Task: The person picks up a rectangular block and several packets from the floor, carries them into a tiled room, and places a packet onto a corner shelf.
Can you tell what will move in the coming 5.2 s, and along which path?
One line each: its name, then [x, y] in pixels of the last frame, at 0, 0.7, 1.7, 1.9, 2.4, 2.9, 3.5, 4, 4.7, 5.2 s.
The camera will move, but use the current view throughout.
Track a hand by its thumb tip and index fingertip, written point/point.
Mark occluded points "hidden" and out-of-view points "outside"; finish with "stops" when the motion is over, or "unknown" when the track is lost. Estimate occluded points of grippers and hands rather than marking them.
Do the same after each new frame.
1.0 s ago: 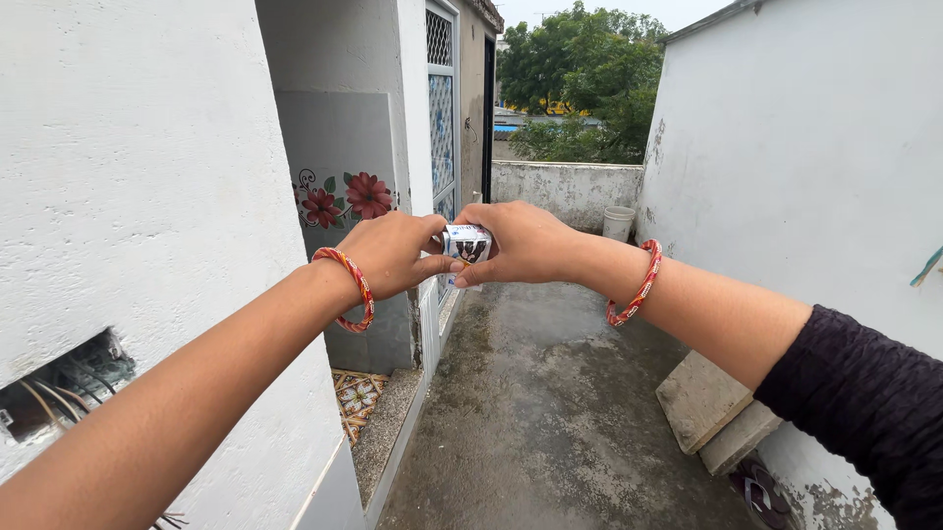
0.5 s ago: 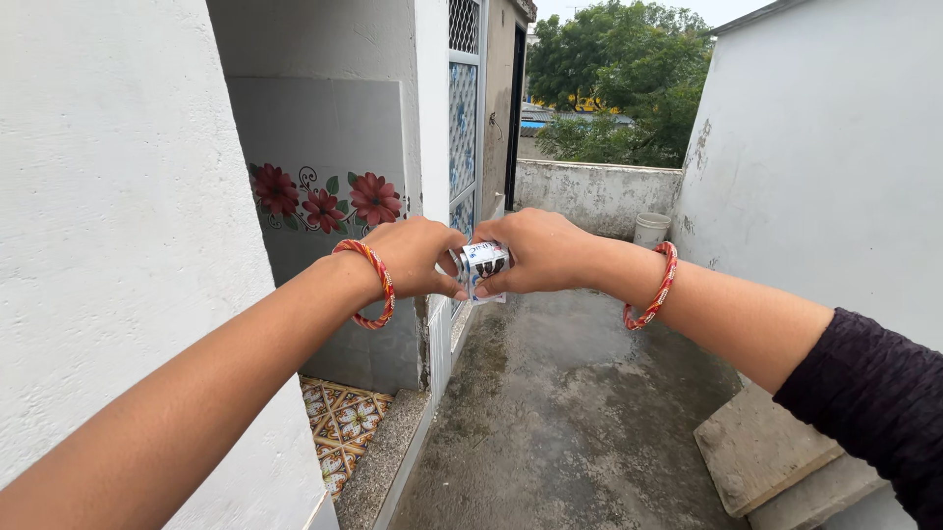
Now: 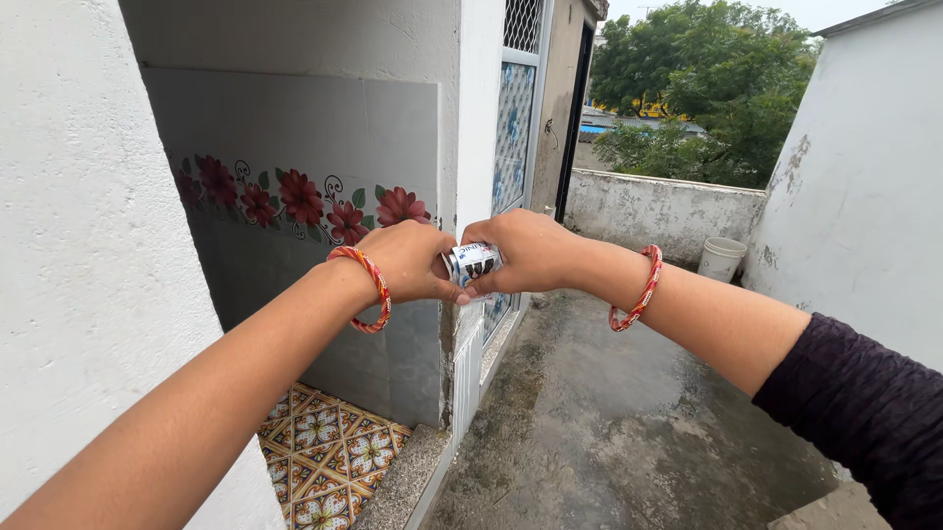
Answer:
bunch of small white printed sachets: [474, 266] [365, 158] [302, 110] [299, 113] [265, 115] [186, 107] [116, 73] [106, 65] [96, 56] [89, 63]
left hand: [462, 308]/[442, 268] [355, 186]/[349, 176] [292, 142]/[272, 127] [288, 140]/[263, 124] [249, 143]/[225, 129] [177, 125]/[156, 117] [82, 78]/[63, 78] [65, 78]/[45, 76] [84, 71]/[61, 63] [72, 75]/[53, 68]
right hand: [472, 302]/[469, 256] [359, 167]/[369, 139] [300, 111]/[301, 94] [297, 113]/[296, 96] [263, 114]/[263, 101] [183, 106]/[185, 91] [110, 72]/[115, 61] [94, 58]/[104, 60] [92, 51]/[91, 58] [86, 61]/[88, 61]

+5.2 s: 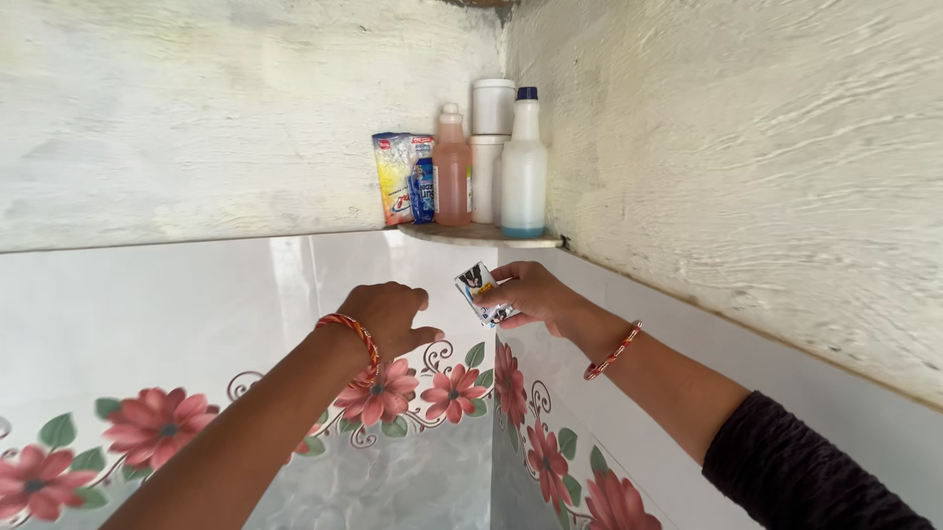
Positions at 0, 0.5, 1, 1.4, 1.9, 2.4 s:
bunch of small white printed sachets: [483, 294] [469, 265] [474, 207] [474, 191] [481, 203] [488, 216]
left hand: [438, 337]/[418, 310] [402, 282]/[394, 260] [404, 262]/[396, 248] [409, 244]/[400, 231] [423, 225]/[421, 212] [423, 223]/[422, 214]
right hand: [477, 299]/[485, 284] [462, 271]/[475, 254] [465, 213]/[479, 192] [466, 194]/[479, 174] [476, 204]/[491, 202] [477, 217]/[492, 215]

